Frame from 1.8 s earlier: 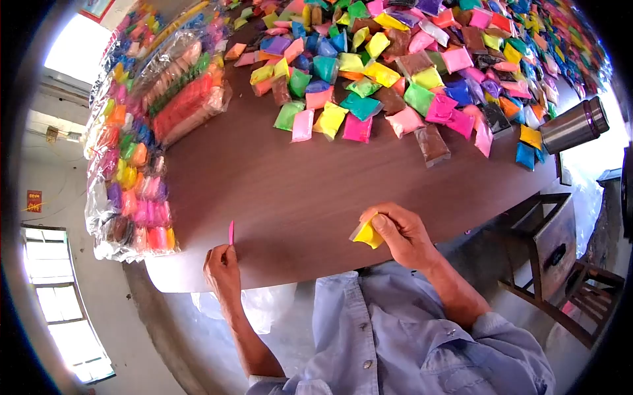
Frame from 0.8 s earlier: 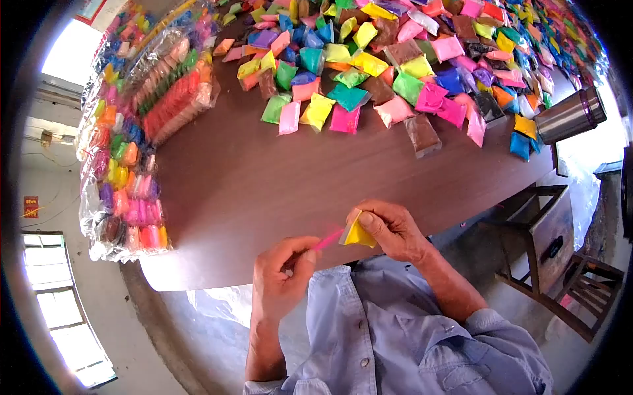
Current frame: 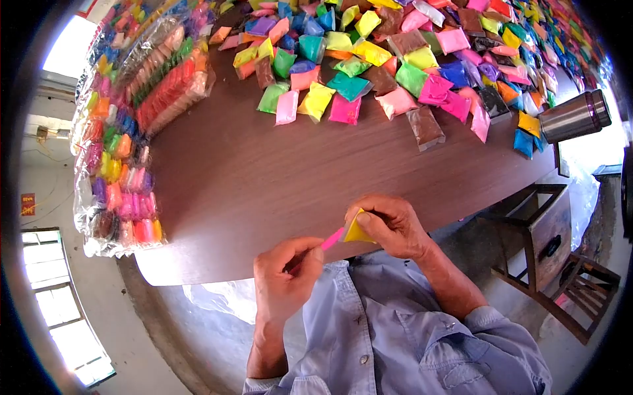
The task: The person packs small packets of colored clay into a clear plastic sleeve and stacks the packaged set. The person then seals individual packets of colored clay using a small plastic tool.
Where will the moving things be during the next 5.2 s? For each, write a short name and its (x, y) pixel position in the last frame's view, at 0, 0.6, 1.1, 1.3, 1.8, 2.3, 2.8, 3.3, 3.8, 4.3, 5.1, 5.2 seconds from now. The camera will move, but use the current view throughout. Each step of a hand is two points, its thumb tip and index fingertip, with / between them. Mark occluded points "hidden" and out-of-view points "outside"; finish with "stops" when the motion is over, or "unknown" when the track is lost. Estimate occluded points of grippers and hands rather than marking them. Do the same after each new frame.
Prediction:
yellow clay packet: (356, 229) (359, 232) (392, 205) (392, 206) (379, 214) (361, 234) (367, 244) (362, 242) (361, 244) (364, 232) (389, 206) (389, 202)
pink plastic tool: (328, 243) (333, 242) (331, 232) (340, 229) (294, 210) (294, 210) (294, 210) (294, 210) (294, 210) (294, 210) (308, 209) (308, 209)
left hand: (317, 249)/(319, 242) (321, 248)/(322, 243) (322, 237)/(321, 234) (335, 234)/(332, 230) (324, 223)/(313, 210) (341, 233)/(342, 227) (350, 236)/(351, 231) (347, 238)/(347, 235) (347, 237)/(344, 235) (350, 237)/(348, 232) (302, 215)/(298, 210) (302, 215)/(297, 212)
right hand: (362, 218)/(350, 222) (361, 220)/(350, 225) (385, 202)/(387, 187) (386, 205)/(387, 191) (379, 208)/(383, 187) (366, 222)/(365, 213) (370, 232)/(366, 227) (364, 231)/(360, 228) (362, 232)/(360, 229) (369, 222)/(363, 218) (390, 201)/(390, 186) (390, 206)/(393, 185)

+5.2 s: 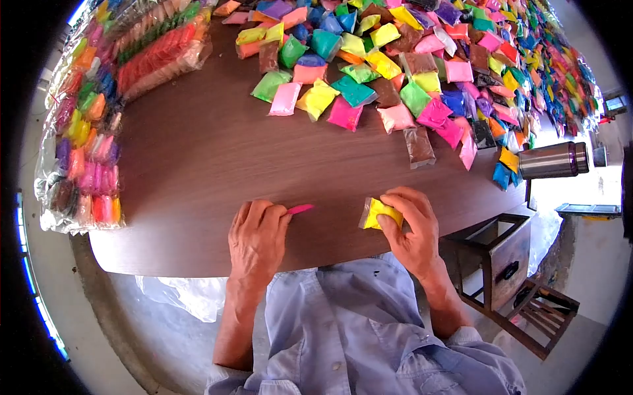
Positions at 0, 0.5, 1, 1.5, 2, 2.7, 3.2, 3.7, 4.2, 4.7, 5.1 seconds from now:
pink plastic tool: (294, 210) (339, 231) (350, 226) (351, 226) (352, 227) (351, 226) (356, 227) (360, 221) (365, 213) (363, 221) (366, 218)
left hand: (285, 216)/(281, 212) (328, 234)/(332, 229) (344, 233)/(340, 227) unknown
right hand: (378, 218)/(385, 198) (376, 231)/(381, 208) (377, 232)/(386, 209) stops

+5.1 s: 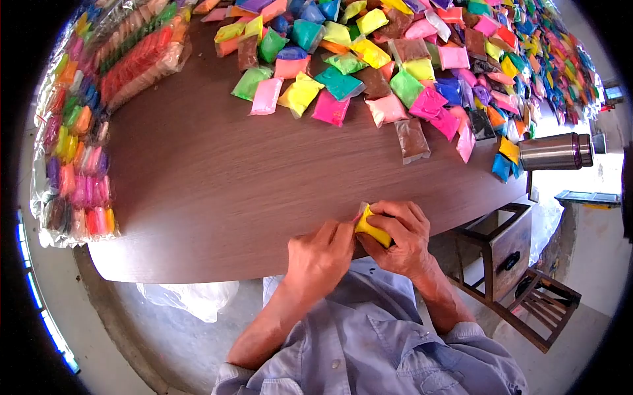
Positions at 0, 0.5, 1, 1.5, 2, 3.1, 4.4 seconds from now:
yellow clay packet: (372, 225) (372, 226) (372, 226) (373, 227) (373, 227) (374, 228) (385, 214)
left hand: (346, 235)/(348, 228) (346, 243)/(345, 241) (348, 244)/(346, 244) (344, 241)/(348, 229) (351, 242)/(352, 238) (349, 242)/(352, 235) (348, 229)/(350, 224)
right hand: (365, 233)/(370, 220) (364, 232)/(370, 220) (363, 232)/(370, 220) (365, 232)/(370, 220) (365, 235)/(370, 220) (363, 234)/(370, 219) (383, 211)/(391, 198)

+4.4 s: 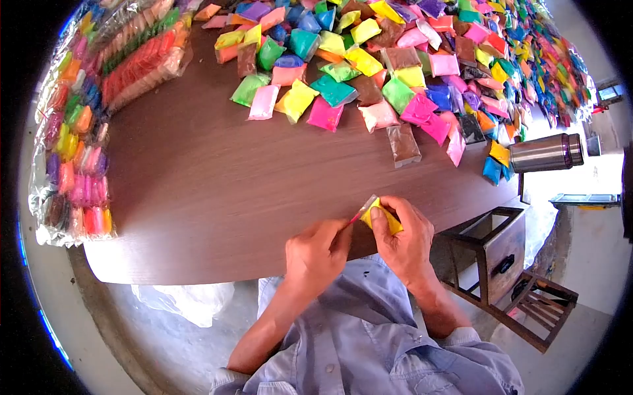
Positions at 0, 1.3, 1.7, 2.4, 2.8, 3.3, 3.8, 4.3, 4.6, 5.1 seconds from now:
yellow clay packet: (378, 215) (378, 220) (385, 218) (387, 221) (393, 220) (461, 209) (451, 202) (450, 204) (484, 203) (424, 197)
pink plastic tool: (354, 219) (362, 213) (368, 217) (375, 212) (367, 210) (390, 239) (369, 217) (401, 236) (362, 191) (381, 215)
left hand: (342, 230)/(343, 225) (353, 225)/(349, 227) (356, 228)/(356, 226) (361, 234)/(362, 232) (359, 222)/(357, 221) (388, 240)/(378, 238) (366, 229)/(364, 224) (399, 241)/(389, 241) (365, 199)/(356, 202) (377, 225)/(372, 219)
right hand: (376, 212)/(383, 200) (384, 213)/(387, 205) (392, 213)/(395, 204) (391, 216)/(393, 209) (404, 212)/(405, 206) (471, 193)/(467, 189) (463, 189)/(459, 186) (463, 185)/(453, 177) (493, 190)/(478, 172) (440, 189)/(429, 172)

